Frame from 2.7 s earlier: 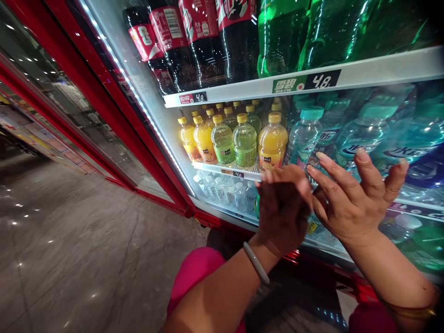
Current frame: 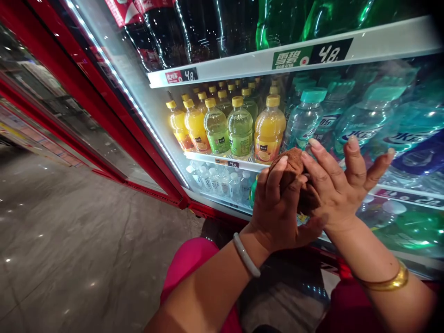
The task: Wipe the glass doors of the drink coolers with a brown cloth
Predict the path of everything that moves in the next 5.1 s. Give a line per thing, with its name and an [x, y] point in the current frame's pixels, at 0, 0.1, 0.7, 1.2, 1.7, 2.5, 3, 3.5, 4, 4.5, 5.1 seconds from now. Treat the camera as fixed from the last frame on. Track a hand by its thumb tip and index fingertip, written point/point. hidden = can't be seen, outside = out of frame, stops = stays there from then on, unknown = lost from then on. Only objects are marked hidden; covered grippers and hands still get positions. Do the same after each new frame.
brown cloth: [293, 174] [288, 169] [276, 158] [274, 156] [273, 158] [295, 159] [372, 180] [431, 191] outside outside outside
left hand: [317, 208]/[301, 176] [300, 192]/[295, 174] [281, 174]/[291, 150] [281, 177]/[294, 152] [275, 175]/[282, 149] [301, 181]/[314, 154] [352, 201]/[403, 184] [395, 214]/outside [404, 208]/outside [439, 200]/outside outside
right hand: [298, 179]/[301, 155] [298, 178]/[300, 155] [303, 178]/[301, 157] [302, 178]/[297, 156] [300, 179]/[296, 158] [309, 180]/[311, 156] [368, 182]/[375, 155] [413, 190]/[441, 160] outside outside outside

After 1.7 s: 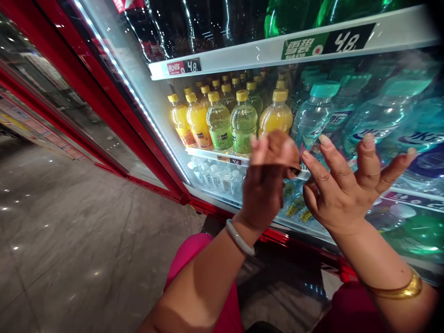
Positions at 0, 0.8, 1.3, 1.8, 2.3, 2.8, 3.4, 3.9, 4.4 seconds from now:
brown cloth: [280, 155] [304, 156] [389, 182] outside outside outside outside outside outside
left hand: [280, 173]/[290, 145] [308, 180]/[326, 152] [362, 203]/[426, 187] [409, 218]/outside [420, 213]/outside outside outside unknown
right hand: [306, 179]/[304, 156] [316, 179]/[321, 154] [382, 183]/[395, 155] [433, 194]/outside outside outside outside unknown

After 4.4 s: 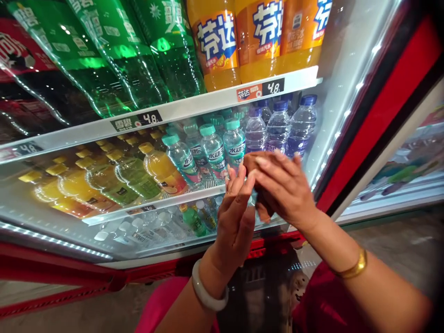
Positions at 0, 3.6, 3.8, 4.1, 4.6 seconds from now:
brown cloth: [261, 180] hidden [280, 180] [263, 179] [197, 194]
left hand: [248, 210]/[250, 172] [261, 204]/[261, 175] [252, 205]/[250, 179] [230, 205]/[222, 181] [190, 216]/[174, 194]

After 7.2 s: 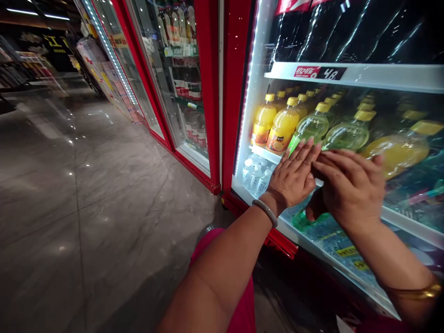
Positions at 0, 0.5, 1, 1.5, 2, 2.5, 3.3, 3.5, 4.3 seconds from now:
brown cloth: [321, 185] [300, 166] [280, 174] [274, 158] [265, 167] [270, 178] [276, 183] [277, 181] [312, 205]
left hand: [309, 174]/[317, 144] [290, 162]/[294, 134] [263, 150]/[265, 130] [254, 148]/[256, 130] [248, 149]/[246, 132] [242, 149]/[238, 133] [259, 166]/[257, 147] [264, 172]/[261, 151] [292, 192]/[300, 169]
right hand: [320, 178]/[313, 164] [302, 166]/[294, 152] [274, 160]/[267, 147] [258, 155]/[254, 141] [256, 156]/[250, 141] [253, 169]/[244, 158] [267, 178]/[258, 166] [274, 177]/[266, 165] [315, 205]/[302, 193]

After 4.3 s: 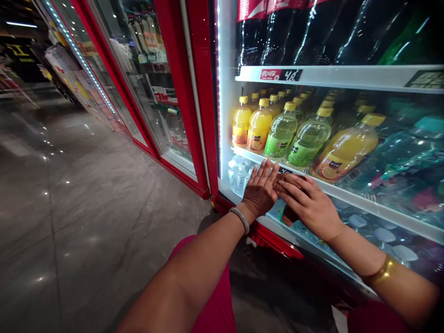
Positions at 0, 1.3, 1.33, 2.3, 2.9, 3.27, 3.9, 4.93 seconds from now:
brown cloth: [289, 199] [406, 243] [413, 245] outside outside outside outside hidden
left hand: [273, 188]/[278, 165] [382, 228]/[406, 199] [385, 229]/[413, 201] outside outside outside outside unknown
right hand: [293, 199]/[278, 189] [415, 247]/[388, 238] [425, 249]/[397, 239] outside outside outside outside unknown

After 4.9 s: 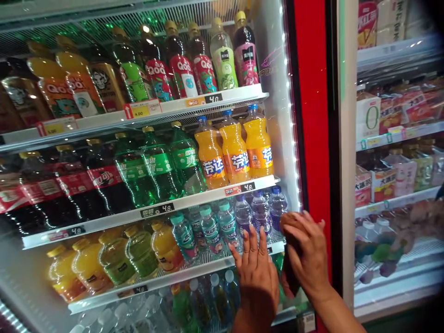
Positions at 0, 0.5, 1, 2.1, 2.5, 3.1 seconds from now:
brown cloth: [291, 245] [292, 242] hidden [203, 254] [204, 258] [214, 247]
left hand: [261, 255]/[261, 231] [248, 250]/[243, 227] [224, 249]/[209, 232] [195, 255]/[185, 237] [198, 255]/[186, 238] [193, 260]/[177, 243]
right hand: [291, 239]/[284, 227] [285, 232]/[295, 215] unknown

